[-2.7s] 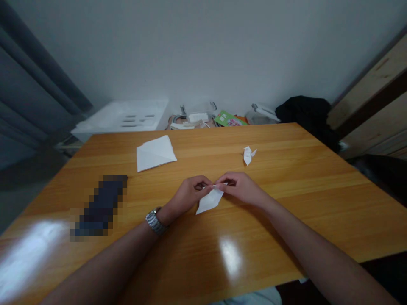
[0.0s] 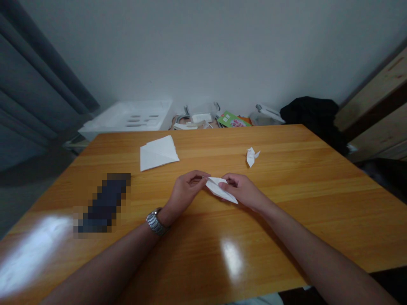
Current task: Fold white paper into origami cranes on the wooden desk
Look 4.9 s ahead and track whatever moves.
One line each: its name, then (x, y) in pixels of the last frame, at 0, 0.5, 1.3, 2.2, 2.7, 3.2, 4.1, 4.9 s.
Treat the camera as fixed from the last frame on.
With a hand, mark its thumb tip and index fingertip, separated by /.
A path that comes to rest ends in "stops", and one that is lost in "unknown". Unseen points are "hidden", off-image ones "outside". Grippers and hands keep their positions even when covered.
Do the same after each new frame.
left hand: (209, 179)/(209, 178) (206, 176)/(208, 174) (209, 177)/(208, 179) (209, 175)/(208, 180) (198, 169)/(205, 174) (212, 180)/(211, 182) (216, 185)/(215, 188) (214, 184)/(213, 187)

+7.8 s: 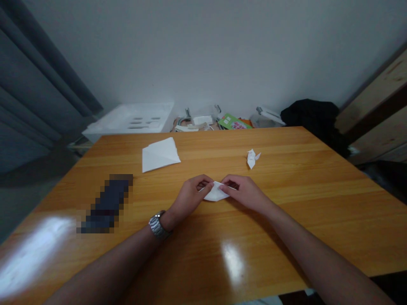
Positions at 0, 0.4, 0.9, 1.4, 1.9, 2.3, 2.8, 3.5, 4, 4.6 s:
partly folded diamond-shaped white paper: (216, 191) (216, 197) (216, 195) (216, 196) (219, 197) (215, 183) (218, 186) (218, 194) stops
left hand: (215, 184)/(214, 187) (217, 187)/(217, 188) (215, 185)/(214, 187) (216, 186)/(214, 188) (218, 188)/(216, 190) (212, 180)/(206, 181) (213, 183)/(210, 174) (212, 189)/(215, 189) (213, 189)/(217, 188) (216, 198)/(218, 189)
right hand: (221, 187)/(221, 189) (221, 187)/(220, 190) (223, 184)/(222, 187) (224, 182)/(224, 192) (226, 175)/(223, 181) (218, 187)/(218, 183) (222, 187)/(218, 187) (223, 187)/(219, 187) (225, 188)/(219, 188) (225, 190)/(218, 188)

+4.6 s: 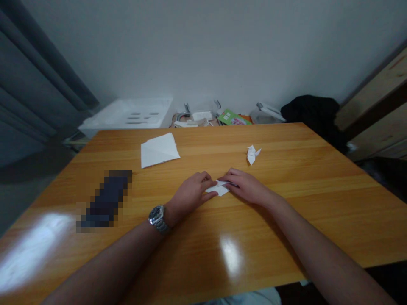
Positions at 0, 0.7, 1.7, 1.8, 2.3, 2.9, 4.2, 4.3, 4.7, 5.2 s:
partly folded diamond-shaped white paper: (219, 188) (219, 187) (217, 184) (217, 184) (217, 183) (214, 179) (217, 184) (218, 185) stops
left hand: (216, 193)/(218, 185) (217, 193)/(219, 182) (217, 184)/(214, 176) (218, 182)/(215, 180) (216, 179)/(213, 179) (211, 173)/(209, 177) (216, 179)/(213, 179) (217, 182)/(216, 180) stops
right hand: (225, 185)/(218, 184) (225, 184)/(221, 182) (222, 180)/(220, 181) (223, 180)/(220, 181) (222, 179)/(221, 180) (225, 176)/(221, 172) (228, 170)/(224, 169) (228, 169)/(224, 169) (228, 169)/(224, 172) (232, 165)/(225, 173)

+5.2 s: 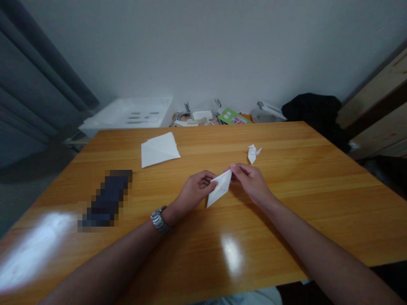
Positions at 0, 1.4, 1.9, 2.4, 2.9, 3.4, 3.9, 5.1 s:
partly folded diamond-shaped white paper: (219, 186) (216, 194) (217, 184) (216, 188) (214, 187) (210, 184) (216, 188) (216, 187)
left hand: (219, 183)/(217, 182) (220, 184)/(216, 188) (216, 178)/(214, 178) (216, 180)/(215, 182) (214, 178)/(213, 181) (210, 175)/(210, 178) (216, 179)/(215, 183) (212, 172)/(211, 175)
right hand: (232, 165)/(226, 172) (220, 181)/(219, 183) (224, 174)/(223, 176) (219, 182)/(218, 187) (221, 183)/(219, 187) (222, 184)/(219, 187) (220, 183)/(218, 188) (220, 180)/(220, 184)

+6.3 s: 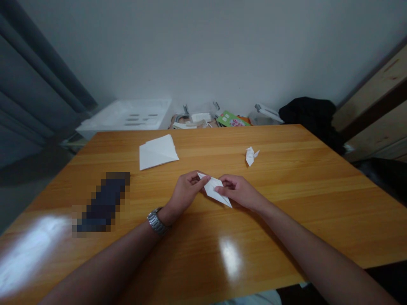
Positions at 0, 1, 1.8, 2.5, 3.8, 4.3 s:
partly folded diamond-shaped white paper: (214, 189) (214, 176) (213, 180) (214, 183) stops
left hand: (211, 177)/(209, 181) (208, 180)/(209, 178) (206, 182)/(207, 181) (212, 190)/(213, 180) stops
right hand: (215, 190)/(217, 189) (222, 180)/(221, 174) (223, 179)/(219, 173) (219, 189)/(213, 181) (220, 190)/(216, 191) (221, 194)/(219, 194)

